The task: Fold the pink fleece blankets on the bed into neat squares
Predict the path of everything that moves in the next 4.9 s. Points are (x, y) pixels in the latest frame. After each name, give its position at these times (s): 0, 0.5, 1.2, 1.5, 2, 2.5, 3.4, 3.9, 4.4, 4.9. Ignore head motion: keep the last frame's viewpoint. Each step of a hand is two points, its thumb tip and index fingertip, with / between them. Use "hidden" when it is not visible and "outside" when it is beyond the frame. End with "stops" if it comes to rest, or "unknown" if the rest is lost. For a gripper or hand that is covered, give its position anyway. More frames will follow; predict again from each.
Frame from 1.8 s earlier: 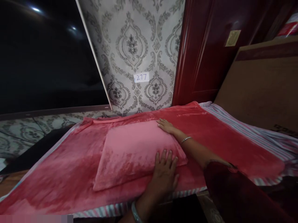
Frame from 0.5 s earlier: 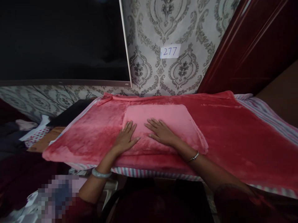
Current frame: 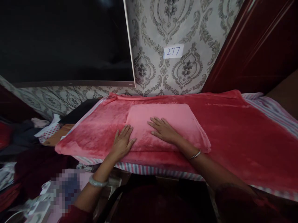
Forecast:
left hand: (133, 138)/(133, 129) (139, 151)/(141, 141) (138, 153)/(140, 143) (138, 152)/(140, 143) (138, 150)/(141, 142) (160, 152)/(161, 142) (159, 152)/(161, 142) (164, 150)/(167, 139) (181, 154)/(179, 142) (180, 153)/(180, 142)
right hand: (150, 132)/(147, 123) (136, 138)/(129, 134) (130, 114)/(130, 110) (131, 113)/(130, 110) (143, 132)/(138, 124) (148, 125)/(143, 118) (145, 111)/(144, 106) (161, 128)/(156, 122) (161, 119)/(158, 111) (160, 110)/(159, 106)

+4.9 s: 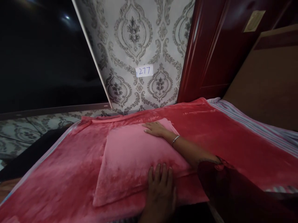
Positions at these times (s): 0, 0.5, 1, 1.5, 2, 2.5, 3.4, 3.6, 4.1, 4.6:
left hand: (175, 184)/(171, 169) (172, 182)/(171, 167) (200, 183)/(192, 163) (199, 185)/(193, 165) (198, 184)/(192, 164) (198, 190)/(198, 175) (134, 166)/(129, 153) (145, 172)/(143, 155) (146, 174)/(146, 157) (115, 191)/(120, 169)
right hand: (144, 131)/(142, 125) (152, 137)/(148, 129) (162, 144)/(156, 135) (157, 126)/(155, 122) (160, 123)/(159, 117) unknown

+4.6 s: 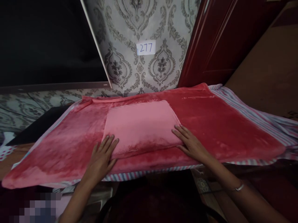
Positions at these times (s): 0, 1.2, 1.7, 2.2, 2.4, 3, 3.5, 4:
folded pink fleece blanket: (142, 126) (139, 112) (146, 138) (146, 138) (146, 137) (145, 129) stops
left hand: (114, 155)/(118, 140) (69, 91)/(61, 87) (117, 112)/(115, 113) (117, 116)/(118, 118) (117, 118)/(117, 116) (115, 111)/(111, 107) (136, 113)/(132, 107) (136, 112)/(131, 107)
right hand: (176, 144)/(172, 130) (213, 77)/(219, 64) (169, 107)/(169, 108) (169, 109)/(166, 109) (170, 113)/(168, 110) (170, 104)/(173, 98) (151, 111)/(153, 106) (151, 110)/(152, 105)

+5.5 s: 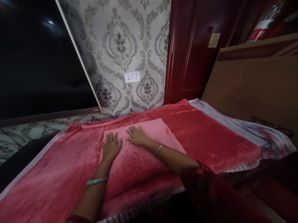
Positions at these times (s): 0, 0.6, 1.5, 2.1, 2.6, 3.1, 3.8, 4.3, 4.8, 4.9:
left hand: (120, 139)/(116, 133) (120, 139)/(117, 133) (121, 137)/(117, 132) (124, 142)/(120, 135) (147, 166)/(145, 152) (120, 173)/(117, 160) (101, 186)/(98, 188) (107, 188)/(106, 183) stops
right hand: (127, 135)/(126, 129) (154, 125)/(157, 121) (161, 145)/(162, 136) (176, 147)/(174, 137) (149, 160)/(144, 150) (173, 155)/(170, 144) (185, 159)/(186, 160) (186, 161)/(185, 158) (186, 159)/(183, 157) (186, 160)/(183, 157)

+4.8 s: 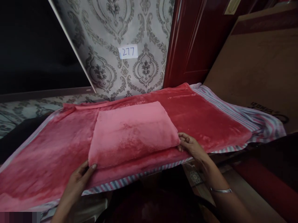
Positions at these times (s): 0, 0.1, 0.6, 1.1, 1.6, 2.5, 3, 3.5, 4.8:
left hand: (98, 163)/(100, 159) (98, 163)/(100, 159) (100, 164)/(101, 162) (98, 164)/(97, 161) (98, 154)/(95, 145) (131, 141)/(125, 130) (131, 140)/(126, 130) (116, 144)/(112, 135) (119, 144)/(115, 134)
right hand: (177, 139)/(175, 138) (177, 141)/(175, 139) (180, 135)/(179, 136) (176, 138)/(178, 137) (171, 133)/(169, 126) (152, 132)/(153, 122) (154, 131)/(154, 121) (133, 138)/(129, 128) (155, 124)/(154, 117)

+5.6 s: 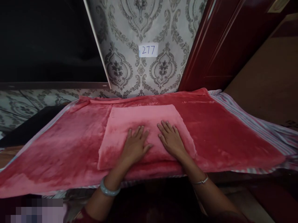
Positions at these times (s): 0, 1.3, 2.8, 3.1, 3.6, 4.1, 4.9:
left hand: (150, 144)/(148, 131) (117, 141)/(115, 132) (159, 142)/(160, 129) (155, 138)/(156, 127) (128, 127)/(125, 119) (128, 128)/(125, 119) unknown
right hand: (160, 134)/(157, 125) (130, 138)/(130, 126) (164, 126)/(165, 117) (165, 126)/(166, 117) (165, 126)/(166, 118) (139, 132)/(139, 120) (166, 121)/(168, 113)

